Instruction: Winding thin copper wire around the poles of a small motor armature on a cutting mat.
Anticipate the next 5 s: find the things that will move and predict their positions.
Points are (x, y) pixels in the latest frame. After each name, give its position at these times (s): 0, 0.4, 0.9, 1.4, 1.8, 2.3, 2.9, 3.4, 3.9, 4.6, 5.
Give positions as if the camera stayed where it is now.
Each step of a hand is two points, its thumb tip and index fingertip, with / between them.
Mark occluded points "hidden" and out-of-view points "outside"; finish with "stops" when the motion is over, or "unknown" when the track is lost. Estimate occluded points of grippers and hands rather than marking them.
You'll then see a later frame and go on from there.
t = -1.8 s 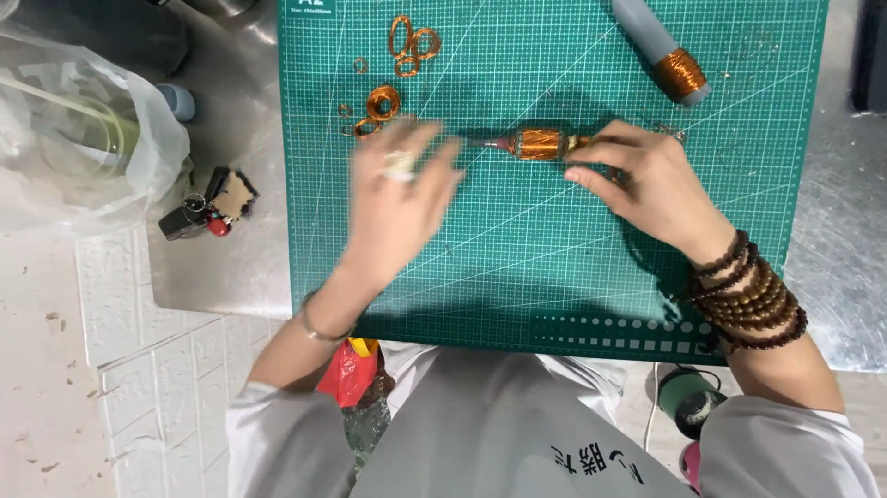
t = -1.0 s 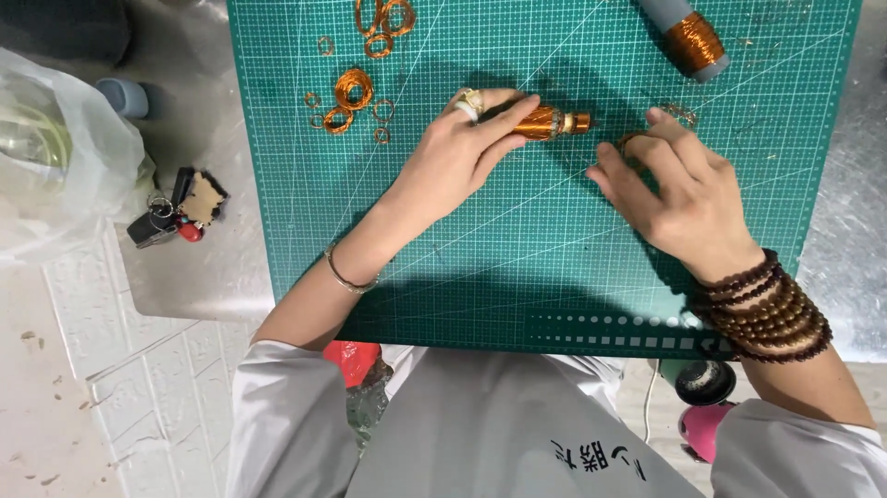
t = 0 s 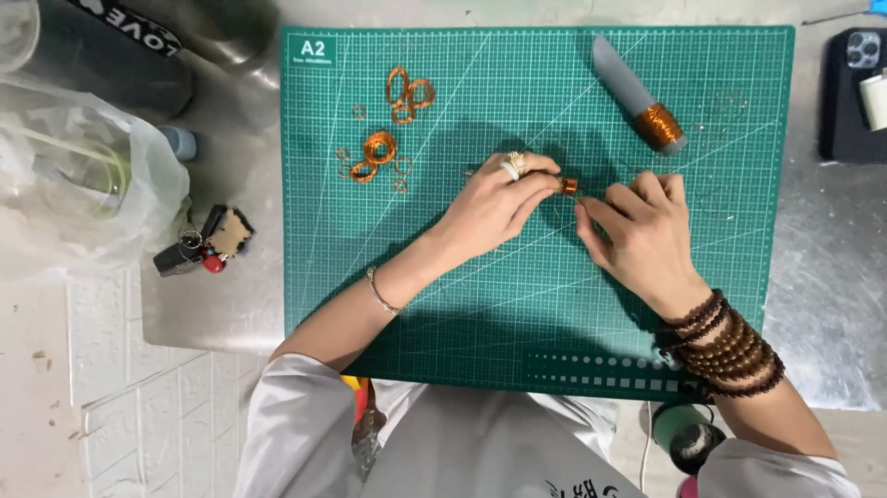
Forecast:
right hand: (576, 202)/(587, 212) (570, 198)/(568, 196) (572, 190)/(570, 193) (564, 188)/(566, 194) (579, 208)/(595, 202) (573, 211)/(565, 207) (588, 208)/(587, 185) (602, 201)/(604, 166) (595, 187)/(609, 205) (603, 180)/(589, 190) (586, 196)/(574, 172)

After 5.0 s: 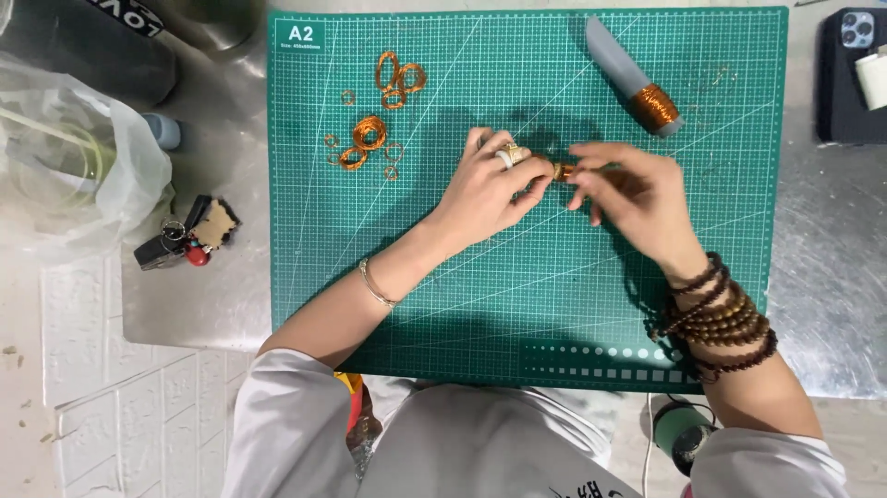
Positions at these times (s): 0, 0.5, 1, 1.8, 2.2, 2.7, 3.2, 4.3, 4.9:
left hand: (546, 175)/(549, 176) (545, 181)/(546, 186) (541, 181)/(544, 182) (539, 184)/(541, 190) (540, 186)/(540, 191) (538, 183)/(537, 189) (547, 186)/(545, 190) (518, 190)/(524, 180) (487, 159)/(468, 140)
right hand: (582, 176)/(569, 151) (563, 168)/(559, 172) (557, 179)/(580, 178) (551, 188)/(555, 195) (550, 186)/(555, 188) (562, 192)/(569, 193) (569, 188)/(576, 191) (602, 189)/(605, 205) (600, 182)/(607, 207)

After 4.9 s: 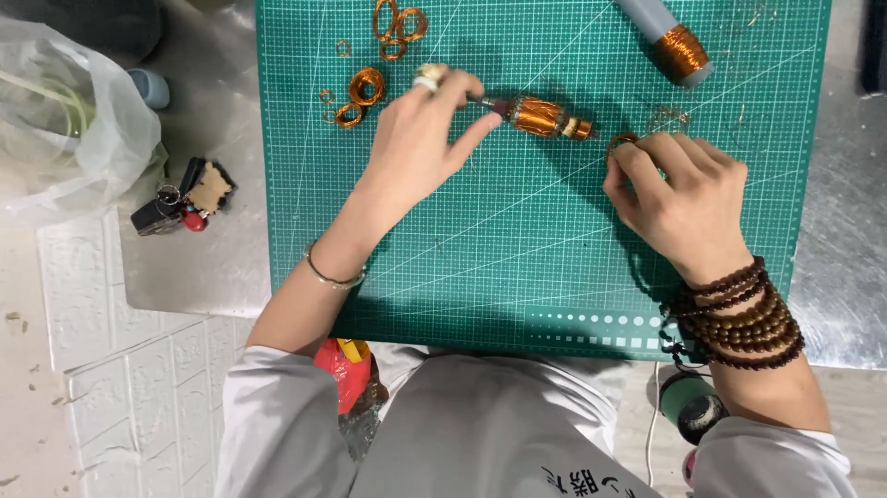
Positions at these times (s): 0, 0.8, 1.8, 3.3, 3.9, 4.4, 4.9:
copper-wound motor armature: (538, 116) (529, 117) (537, 117) (538, 117) (548, 113) (557, 116) (556, 121)
left hand: (494, 114)/(474, 94) (476, 102)/(472, 114) (461, 99)/(460, 117) (262, 117)/(271, 135) (252, 136)/(254, 152) (503, 179)/(514, 144) (518, 138)/(521, 104)
right hand: (619, 139)/(625, 166) (629, 130)/(629, 154) (609, 123)/(638, 120) (579, 126)/(585, 101) (591, 117)/(601, 104) (601, 121)/(610, 108) (602, 126)/(607, 112)

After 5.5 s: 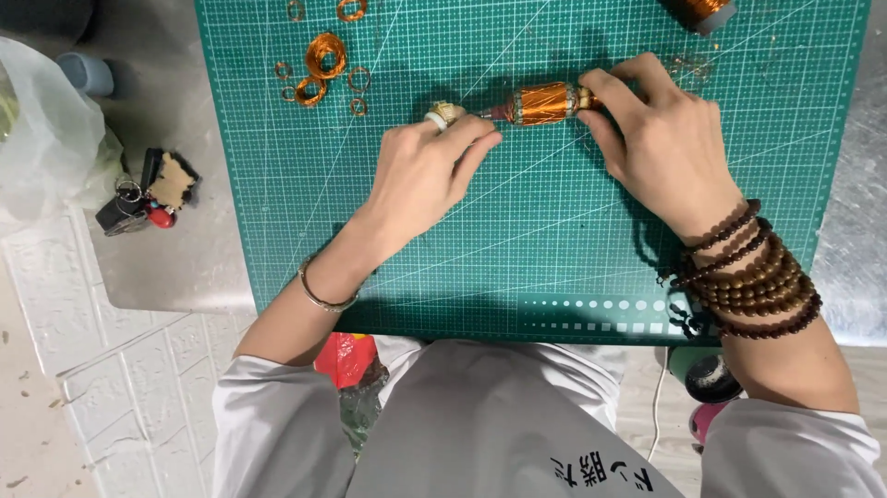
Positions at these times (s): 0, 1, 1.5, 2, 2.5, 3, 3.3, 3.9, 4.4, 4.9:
copper-wound motor armature: (543, 104) (547, 116) (549, 122) (572, 114) (552, 115) (531, 144) (528, 160) (490, 182) stops
left hand: (495, 138)/(492, 132) (583, 88)/(539, 100) unknown
right hand: (581, 106)/(588, 75) (575, 106)/(597, 89) (582, 115)/(587, 90) (584, 104)/(590, 82) (589, 98)/(594, 87) (575, 113)/(575, 90) (572, 132)/(590, 105) (586, 183)/(605, 196) (630, 178)/(646, 175) (556, 187)/(557, 180)

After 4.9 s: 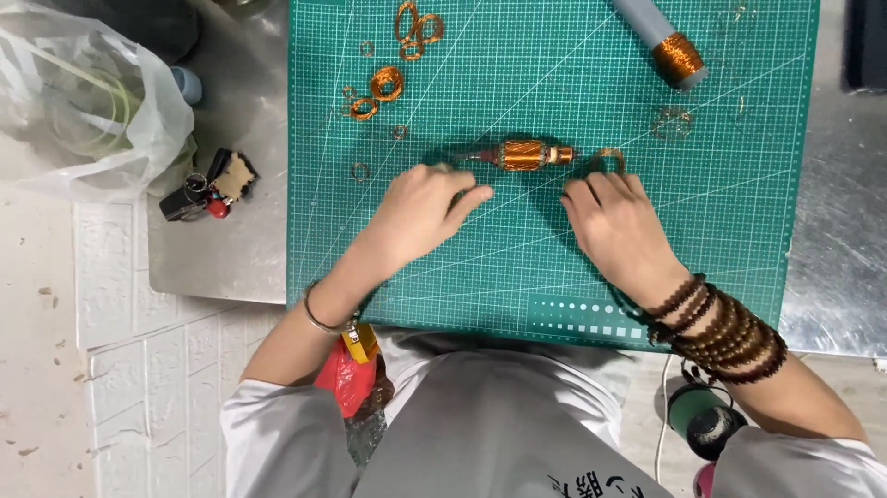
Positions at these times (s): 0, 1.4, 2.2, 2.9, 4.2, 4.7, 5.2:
copper-wound motor armature: (523, 155) (538, 169) (562, 147) stops
loose coil of thin copper wire: (606, 162) hidden (675, 156) hidden (721, 161) (660, 177) (646, 151)
left hand: (482, 191)/(473, 198) (509, 190)/(486, 211) (471, 187)/(482, 183) (449, 187)/(439, 210) (436, 177)/(438, 161) (627, 175)/(633, 170) (637, 146)/(636, 140)
right hand: (567, 196)/(568, 191) (588, 155)/(604, 185) (662, 137)/(651, 141) (711, 125)/(712, 137) (723, 139)/(725, 142) (658, 160)/(655, 161) (647, 135)/(645, 134)

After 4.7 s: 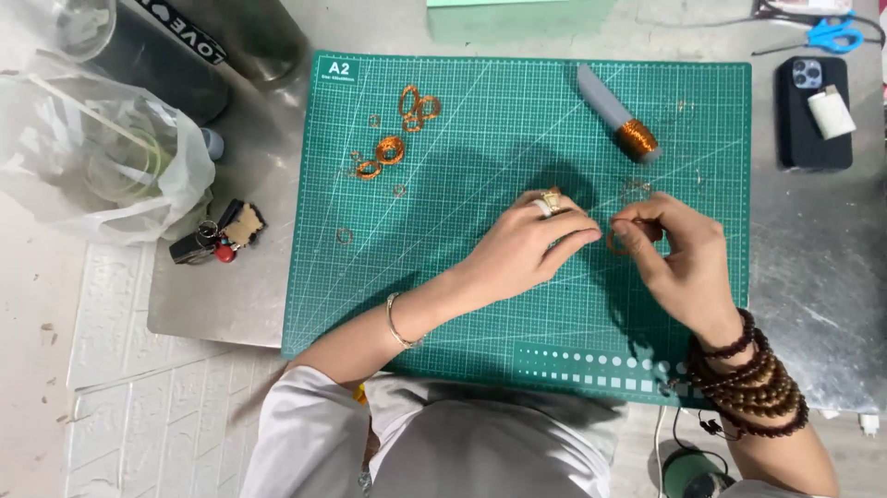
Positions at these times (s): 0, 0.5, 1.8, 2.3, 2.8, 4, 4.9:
loose coil of thin copper wire: (621, 238) (607, 216) (598, 216) (624, 213) (592, 223) (596, 229) (588, 219)
left hand: (592, 236)/(598, 231) (598, 211)/(598, 207) (568, 200)/(568, 205) (576, 194)/(581, 189) (590, 203)/(594, 200) (596, 215)/(604, 209) (587, 200)/(591, 197)
right hand: (619, 224)/(616, 224) (608, 203)/(607, 203) (596, 207)/(596, 207) (617, 200)/(614, 203) (604, 211)/(602, 215) (608, 214)/(602, 212) (587, 199)/(589, 193)

